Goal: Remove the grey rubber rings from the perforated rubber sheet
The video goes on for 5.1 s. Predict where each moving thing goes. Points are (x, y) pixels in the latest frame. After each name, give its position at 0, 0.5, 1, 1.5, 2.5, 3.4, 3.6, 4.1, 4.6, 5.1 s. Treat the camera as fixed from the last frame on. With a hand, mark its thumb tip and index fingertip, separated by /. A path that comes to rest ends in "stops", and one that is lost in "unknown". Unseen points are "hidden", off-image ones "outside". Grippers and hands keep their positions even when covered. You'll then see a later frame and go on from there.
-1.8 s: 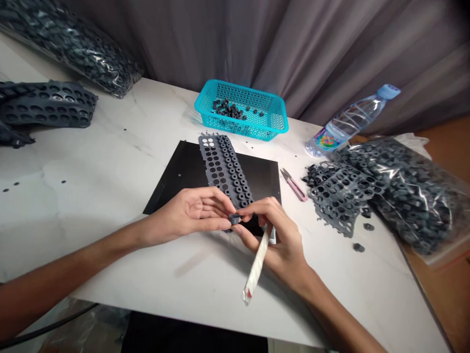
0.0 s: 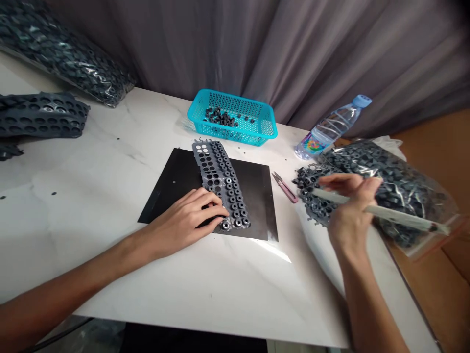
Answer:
white craft knife: (375, 210) (274, 219) (275, 226) (273, 232) (274, 233) (284, 230) (291, 228) (281, 237) (271, 232) (277, 234)
small grey rubber ring: hidden hidden hidden hidden (227, 219) (220, 205) (220, 208) (201, 208) (202, 211) (203, 214)
left hand: (219, 218)/(228, 216) (222, 220)/(226, 217) (222, 218)/(227, 216) (221, 218)/(225, 218) (225, 219)/(226, 216) (216, 202)/(217, 200) (219, 206)/(226, 202) (212, 195)/(204, 204) (215, 227)/(215, 223) (210, 230)/(215, 220)
right hand: (378, 179)/(325, 183) (239, 214)/(242, 216) (240, 220)/(238, 222) (237, 220)/(238, 225) (238, 220)/(237, 224) (243, 214)/(242, 219) (250, 205)/(249, 210) (239, 220)/(239, 225) (235, 225)/(232, 231) (238, 223)/(238, 227)

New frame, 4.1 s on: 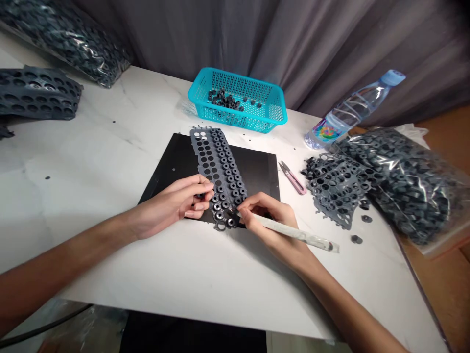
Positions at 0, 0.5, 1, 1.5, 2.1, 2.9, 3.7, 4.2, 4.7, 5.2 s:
white craft knife: (286, 230) (270, 224) (276, 226) (281, 220) (279, 221) (279, 219) (288, 221) (289, 227) (262, 221) (262, 221)
small grey rubber ring: (202, 197) (203, 201) (204, 204) (203, 209) (204, 209) (204, 203) (201, 202) (199, 193) (204, 185) (212, 177)
left hand: (213, 183)/(204, 194) (216, 218)/(216, 214) (211, 220)/(216, 211) (209, 224)/(216, 213) (209, 219)/(215, 210) (206, 207)/(218, 203) (199, 206)/(218, 199) (194, 199)/(207, 190) (199, 188)/(210, 184) (208, 180)/(221, 173)
right hand: (242, 211)/(242, 216) (237, 216)/(234, 222) (241, 214)/(241, 218) (249, 199)/(248, 204) (249, 198)/(248, 204) (248, 199)/(248, 205) (246, 195)/(247, 205) (246, 194)/(246, 202) (262, 193)/(249, 185) (290, 177)/(291, 176)

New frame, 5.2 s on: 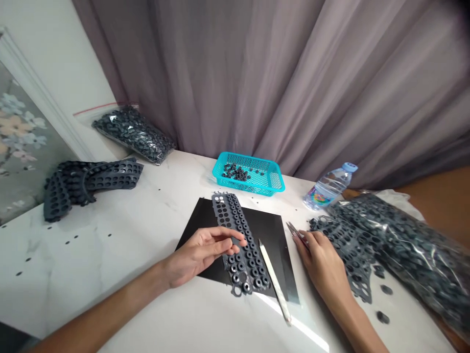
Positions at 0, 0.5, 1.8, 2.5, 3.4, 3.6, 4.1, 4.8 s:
pink thread snips: (299, 235) (293, 235) (262, 257) (261, 257) (262, 257) (262, 257) (270, 254) (290, 235)
small grey rubber ring: (236, 241) (243, 237) (249, 245) (249, 245) (248, 246) (248, 246) (250, 248) hidden
left hand: (234, 244)/(242, 238) (241, 235)/(242, 232) (246, 245)/(249, 238) (246, 246)/(248, 239) (247, 247)/(248, 239) (246, 247)/(249, 239) (247, 248)/(248, 241) (235, 164)/(241, 162)
right hand: (297, 239)/(300, 237) (298, 235)/(292, 243) (269, 266)/(255, 245) (269, 267)/(256, 244) (270, 268)/(258, 245) (270, 268)/(259, 245) (274, 263)/(262, 244) (292, 239)/(287, 227)

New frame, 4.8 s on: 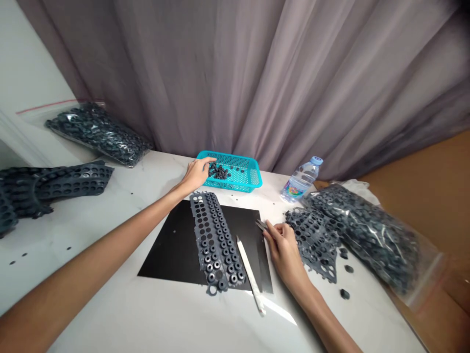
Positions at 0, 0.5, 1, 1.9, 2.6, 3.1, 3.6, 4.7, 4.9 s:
white craft knife: (250, 275) (250, 275) (253, 273) (241, 256) (248, 273) (247, 276) (246, 280) (247, 284) (249, 279)
left hand: (211, 162)/(218, 161) (207, 225)/(206, 206) (210, 273)/(208, 263) (206, 276)/(209, 272) (205, 276)/(207, 271) (206, 276)/(208, 270) (206, 276)/(209, 270) (203, 272)/(210, 273) (203, 275)/(210, 271)
right hand: (268, 232)/(264, 221) (265, 234)/(263, 219) (253, 258)/(249, 235) (233, 250)/(225, 267) (223, 272)/(222, 274) (223, 274)/(221, 276) (221, 276)/(221, 279) (221, 277)/(220, 281) (223, 276)/(223, 275)

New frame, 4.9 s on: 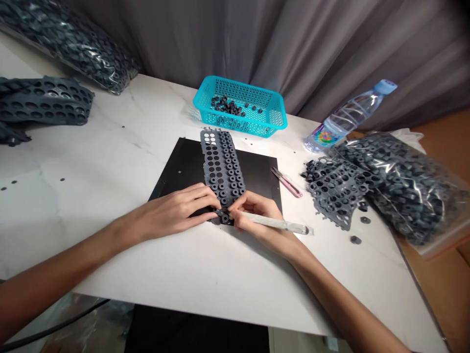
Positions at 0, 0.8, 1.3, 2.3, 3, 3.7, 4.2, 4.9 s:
white craft knife: (270, 222) (268, 225) (268, 232) (273, 225) stops
small grey rubber ring: hidden (222, 211) (220, 209) (216, 203) (216, 196) stops
left hand: (212, 213)/(221, 211) (216, 214)/(224, 213) (208, 187)/(208, 191) (217, 200)/(224, 199) (214, 195)/(226, 194) (215, 193)/(224, 194) (215, 196)/(220, 193) (216, 200)/(220, 192)
right hand: (235, 217)/(235, 216) (232, 218)/(231, 220) (233, 218)/(233, 222) (235, 206)/(237, 213) stops

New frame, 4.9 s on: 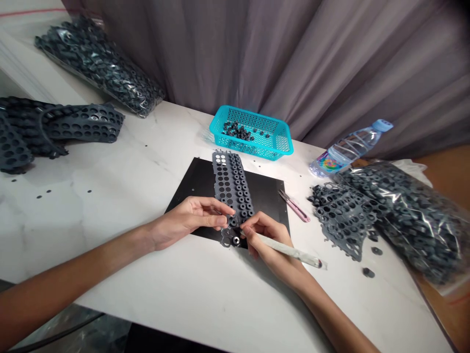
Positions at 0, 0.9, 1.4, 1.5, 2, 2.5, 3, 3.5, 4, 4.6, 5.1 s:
left hand: (230, 221)/(232, 213) (230, 219)/(233, 210) (228, 221)/(234, 215) (228, 223)/(234, 217) (239, 151)/(241, 148) (249, 158)/(254, 160) (231, 226)/(235, 222) (231, 224)/(235, 222) (232, 224)/(235, 223) (234, 224)/(237, 222) (229, 217)/(236, 223)

